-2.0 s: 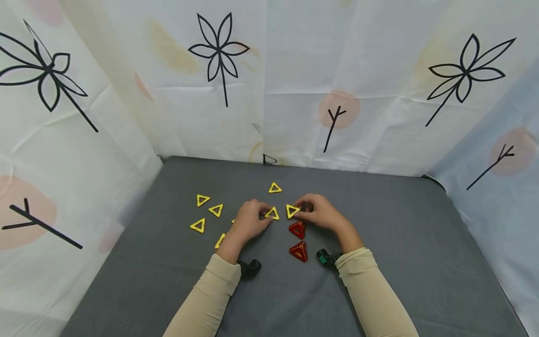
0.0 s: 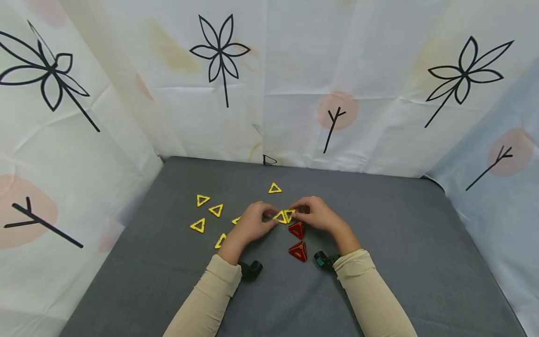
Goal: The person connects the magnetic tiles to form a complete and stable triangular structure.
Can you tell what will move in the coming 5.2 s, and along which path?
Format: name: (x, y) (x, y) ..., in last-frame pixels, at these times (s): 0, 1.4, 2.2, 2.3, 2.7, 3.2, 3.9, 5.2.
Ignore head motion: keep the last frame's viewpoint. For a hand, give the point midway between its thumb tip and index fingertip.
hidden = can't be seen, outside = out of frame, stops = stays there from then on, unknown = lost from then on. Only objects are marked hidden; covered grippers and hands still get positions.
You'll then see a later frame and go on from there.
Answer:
yellow and red triangular magnetic tile: (236, 221) (240, 221) (247, 218) (247, 217) (253, 213) (265, 215) (273, 219) (276, 219)
left hand: (277, 218) (238, 224) (245, 219) (246, 219) (253, 214) (264, 213) (272, 213) (278, 219)

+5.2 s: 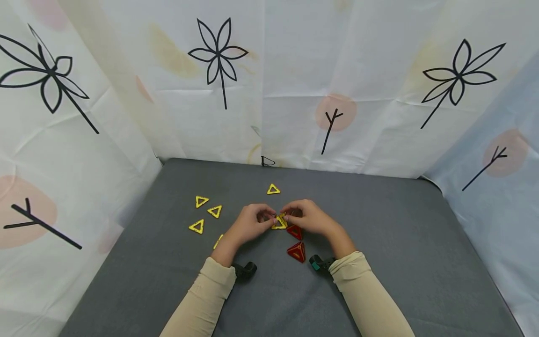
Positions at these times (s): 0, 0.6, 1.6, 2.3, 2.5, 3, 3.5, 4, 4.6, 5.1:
yellow and red triangular magnetic tile: (279, 224) (279, 224) (279, 224) (277, 224) (277, 224) (274, 222) (271, 224) (267, 223) stops
yellow and red triangular magnetic tile: (283, 220) (283, 221) (282, 220) (281, 220) (280, 220) (276, 219) (272, 220) (266, 218) stops
left hand: (276, 219) (278, 220) (278, 221) (276, 220) (275, 220) (272, 220) (269, 221) (268, 219) stops
right hand: (281, 216) (280, 217) (279, 220) (279, 219) (279, 219) (282, 206) (272, 189) (272, 193) (272, 194) (274, 200)

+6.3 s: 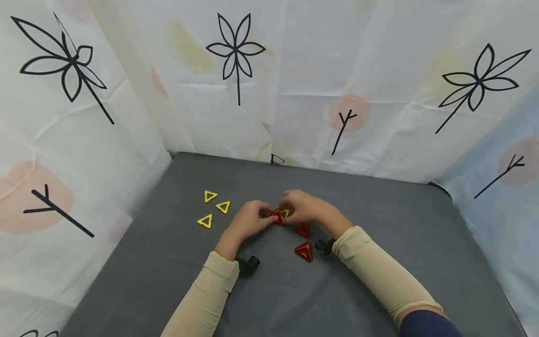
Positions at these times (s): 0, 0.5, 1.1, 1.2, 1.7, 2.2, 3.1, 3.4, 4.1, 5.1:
left hand: (275, 217) (276, 217) (276, 217) (276, 217) (276, 217) (276, 217) (276, 217) (276, 217) (272, 213) (207, 216)
right hand: (280, 218) (280, 215) (278, 213) (277, 213) (277, 213) (277, 213) (277, 215) (277, 216) (277, 214) (240, 236)

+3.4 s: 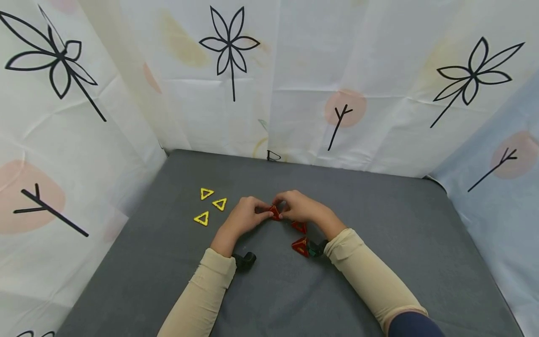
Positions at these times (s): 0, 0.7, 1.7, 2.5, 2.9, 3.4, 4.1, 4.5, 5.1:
yellow and red triangular magnetic tile: (202, 218) (202, 218) (205, 220) (204, 222) (205, 223) (209, 223) (224, 229) (228, 231) (227, 233)
yellow and red triangular magnetic tile: hidden hidden (228, 236) (226, 238) (229, 241) (232, 237) (238, 229) (235, 229) (233, 230)
left hand: (272, 214) (269, 210) (203, 213) (200, 225) (201, 225) (206, 226) (221, 232) (224, 234) (220, 220)
right hand: (274, 213) (273, 210) (237, 234) (221, 240) (224, 243) (228, 238) (235, 230) (232, 230) (228, 231)

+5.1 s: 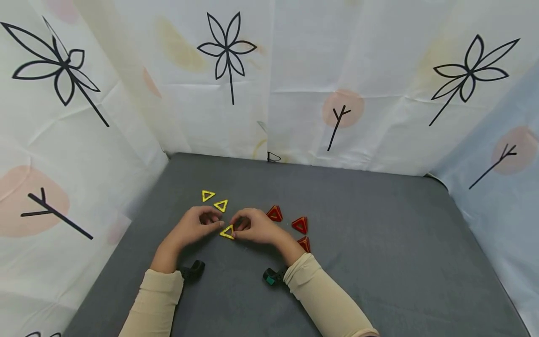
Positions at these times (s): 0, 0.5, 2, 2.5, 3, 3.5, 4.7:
yellow and red triangular magnetic tile: (221, 205) (221, 205) (231, 215) (234, 218) (233, 220) stops
left hand: (220, 221) (218, 206) (227, 216) (229, 221) (231, 222) (229, 220) (204, 194)

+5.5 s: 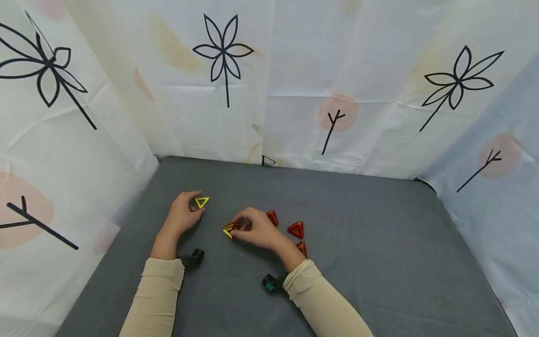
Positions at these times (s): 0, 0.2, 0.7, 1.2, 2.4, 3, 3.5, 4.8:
yellow and red triangular magnetic tile: (201, 201) (201, 203) (202, 207) (208, 208) (231, 226) stops
left hand: (199, 201) (199, 202) (203, 209) (208, 211) (229, 228) (231, 229) (227, 228) (226, 229)

